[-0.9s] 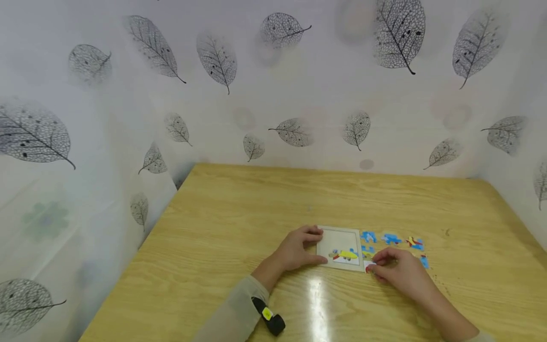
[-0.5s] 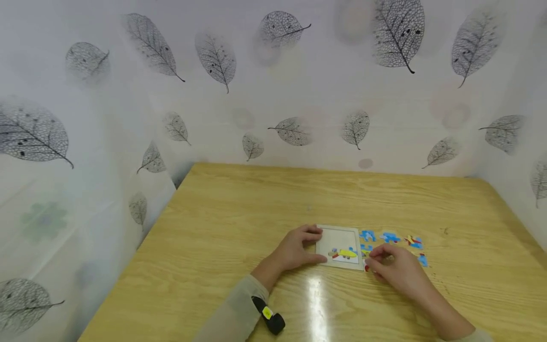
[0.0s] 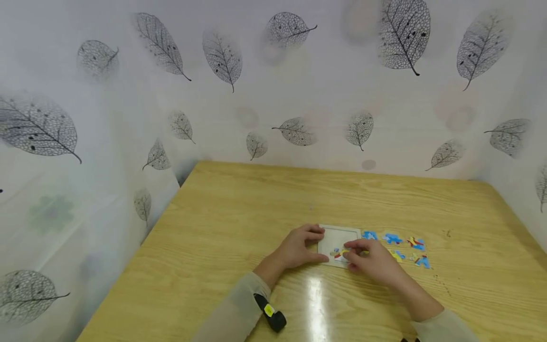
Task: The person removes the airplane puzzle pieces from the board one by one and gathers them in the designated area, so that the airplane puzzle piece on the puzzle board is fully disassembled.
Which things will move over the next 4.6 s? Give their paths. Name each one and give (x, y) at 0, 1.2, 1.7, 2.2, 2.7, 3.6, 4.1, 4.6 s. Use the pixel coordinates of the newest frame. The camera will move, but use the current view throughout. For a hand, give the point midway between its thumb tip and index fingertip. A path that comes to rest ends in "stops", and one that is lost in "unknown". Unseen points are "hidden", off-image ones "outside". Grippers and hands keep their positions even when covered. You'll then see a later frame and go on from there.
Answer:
white, yellow and red puzzle piece: (339, 255) (346, 258) (372, 261) (395, 267) (397, 269) hidden hidden hidden
right hand: (343, 253) (352, 257) (378, 260) (399, 266) (398, 269) (360, 258) (348, 258) (348, 258)

